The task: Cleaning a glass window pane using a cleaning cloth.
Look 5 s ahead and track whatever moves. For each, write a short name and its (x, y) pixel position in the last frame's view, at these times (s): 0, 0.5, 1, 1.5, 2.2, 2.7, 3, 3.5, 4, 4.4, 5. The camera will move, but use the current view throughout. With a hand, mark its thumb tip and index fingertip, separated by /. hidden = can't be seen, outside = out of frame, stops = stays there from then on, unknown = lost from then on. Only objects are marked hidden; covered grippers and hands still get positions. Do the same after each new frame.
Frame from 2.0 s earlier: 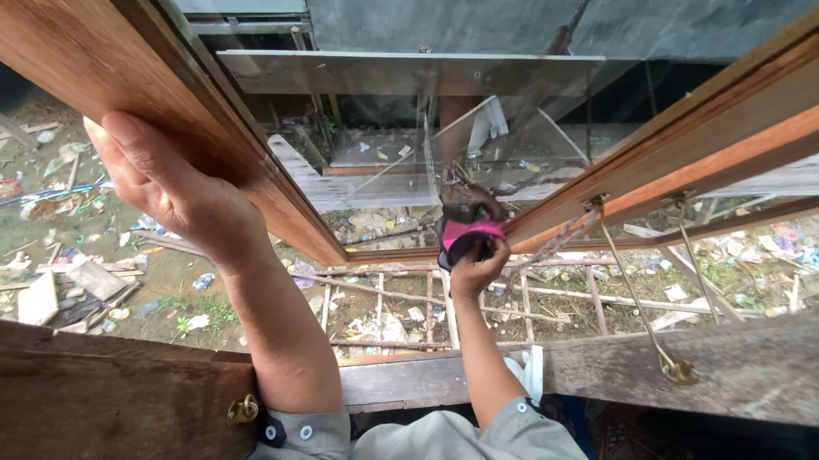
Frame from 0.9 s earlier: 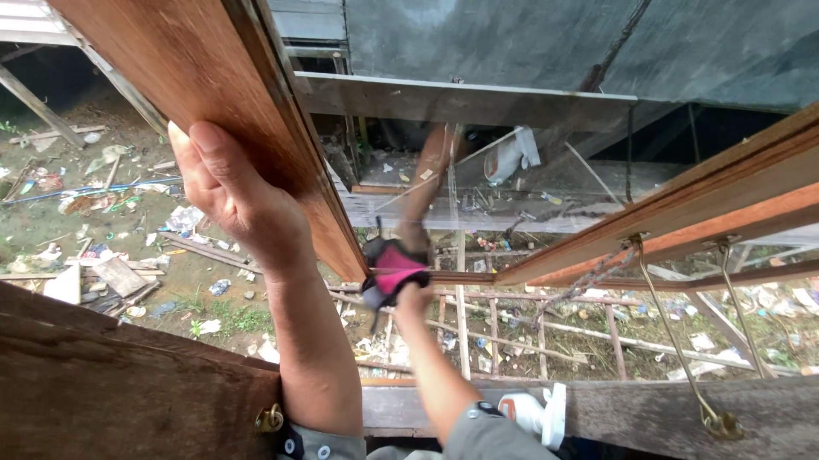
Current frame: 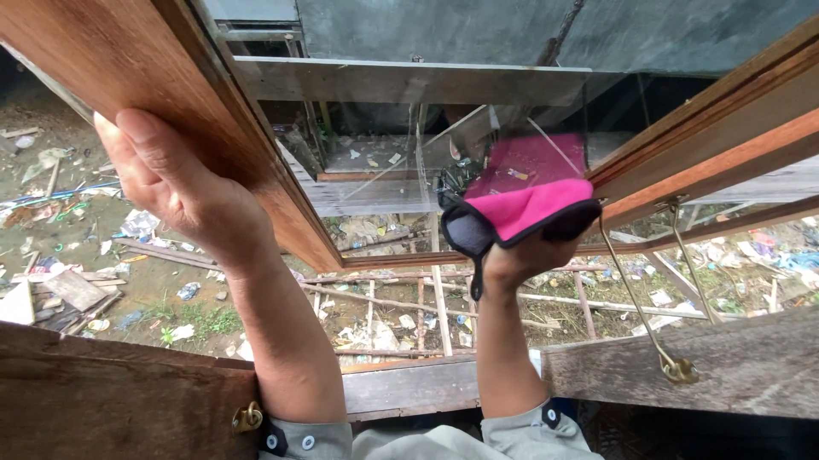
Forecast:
pink cleaning cloth with black trim: (522, 215) (444, 264) (521, 207) (457, 257) (506, 216) (455, 265) (451, 258) (482, 229) (449, 262) (471, 212) (434, 263)
left hand: (133, 141)/(144, 90) (129, 142)/(119, 87) (146, 139)/(119, 82) (139, 143)/(121, 88) (144, 144)/(128, 81) (148, 140)/(118, 88) (151, 141)/(106, 82) (144, 135)/(120, 79) (141, 133)/(115, 77) (138, 134)/(144, 80) (140, 137)/(123, 85)
right hand: (537, 210)/(555, 201) (462, 251)/(474, 246) (534, 193)/(563, 179) (477, 248)/(485, 241) (529, 193)/(535, 195) (481, 250)/(482, 244) (474, 243)/(480, 238) (504, 213)/(509, 216) (470, 247)/(473, 244) (498, 194)/(502, 191) (447, 246)/(459, 243)

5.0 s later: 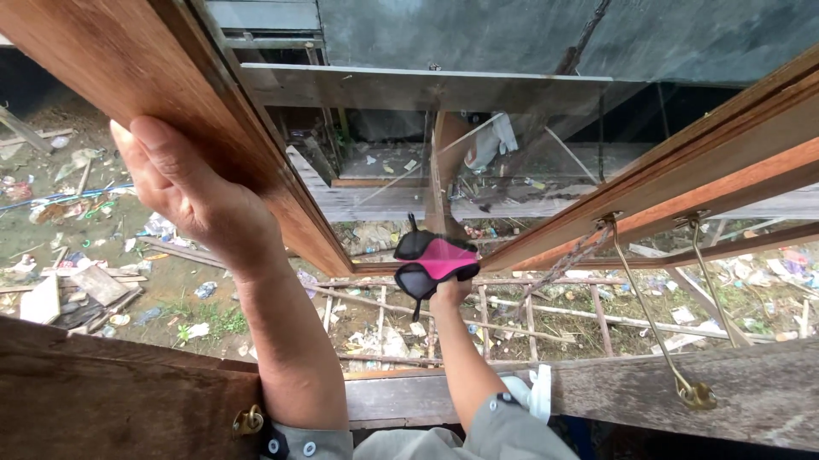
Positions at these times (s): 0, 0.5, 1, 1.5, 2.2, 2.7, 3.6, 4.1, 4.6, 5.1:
pink cleaning cloth with black trim: (436, 272) (446, 235) (420, 272) (429, 252) (411, 275) (401, 251) (366, 275) (451, 279) (433, 247) (477, 253)
left hand: (145, 146)/(133, 95) (148, 139)/(175, 102) (136, 141)/(166, 100) (139, 134)/(159, 91) (143, 137)/(165, 94) (137, 133)/(158, 89) (135, 145)/(156, 101) (147, 148)/(148, 95) (146, 133)/(162, 89) (160, 140)/(180, 94)
right hand: (449, 255)/(462, 253) (475, 217)/(472, 217) (433, 260)/(444, 257) (450, 231)/(448, 231) (421, 260)/(432, 253) (412, 235)/(420, 232) (369, 273)/(369, 268) (472, 275)/(474, 268) (438, 239)/(447, 241) (479, 254)/(499, 246)

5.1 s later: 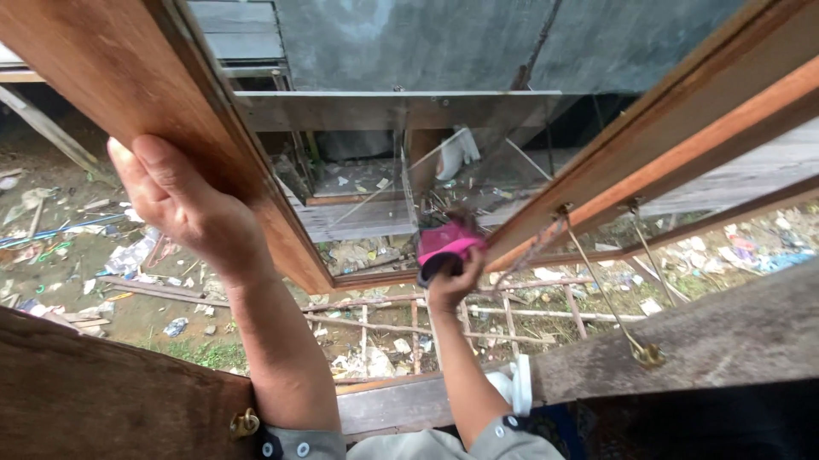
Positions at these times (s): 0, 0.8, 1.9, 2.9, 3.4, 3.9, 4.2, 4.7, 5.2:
pink cleaning cloth with black trim: (449, 253) (509, 205) (440, 261) (322, 270) (312, 236) (339, 195) (343, 252) (363, 264) (390, 198)
left hand: (141, 157)/(156, 116) (144, 159)/(171, 127) (142, 161)/(111, 114) (119, 152)/(144, 119) (129, 149)/(143, 113) (129, 145)/(150, 113) (128, 144)/(141, 110) (125, 138)/(139, 105) (130, 145)/(153, 116)
right hand: (451, 254)/(469, 245) (506, 196)/(530, 188) (447, 263)/(459, 256) (324, 267)/(331, 263) (297, 248)/(303, 229) (325, 208)/(324, 185) (322, 257)/(324, 248) (360, 270)/(345, 262) (367, 225)/(397, 178)

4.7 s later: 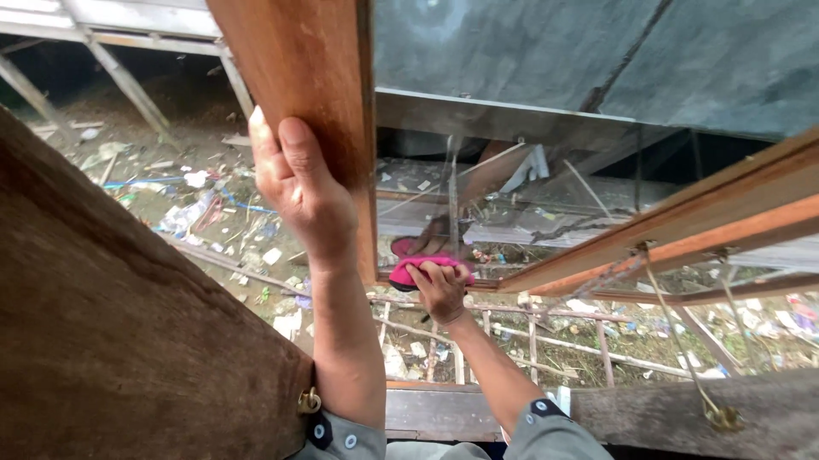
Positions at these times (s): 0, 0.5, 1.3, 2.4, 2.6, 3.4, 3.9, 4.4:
pink cleaning cloth with black trim: (426, 271) (487, 217) (451, 272) (463, 289) (474, 277) (506, 273) (497, 292) (615, 242)
left hand: (285, 125)/(293, 93) (287, 133)/(302, 105) (292, 129)/(306, 100) (300, 134)/(309, 105) (306, 137)/(307, 99) (306, 152)/(240, 126) (319, 154)/(273, 106) (311, 144)/(253, 117)
right hand: (421, 277)/(410, 266) (459, 239)/(498, 197) (448, 269)/(454, 266) (467, 288)/(471, 281) (474, 273)/(483, 269) (510, 272)/(531, 266) (520, 287)/(527, 282) (641, 240)/(645, 236)

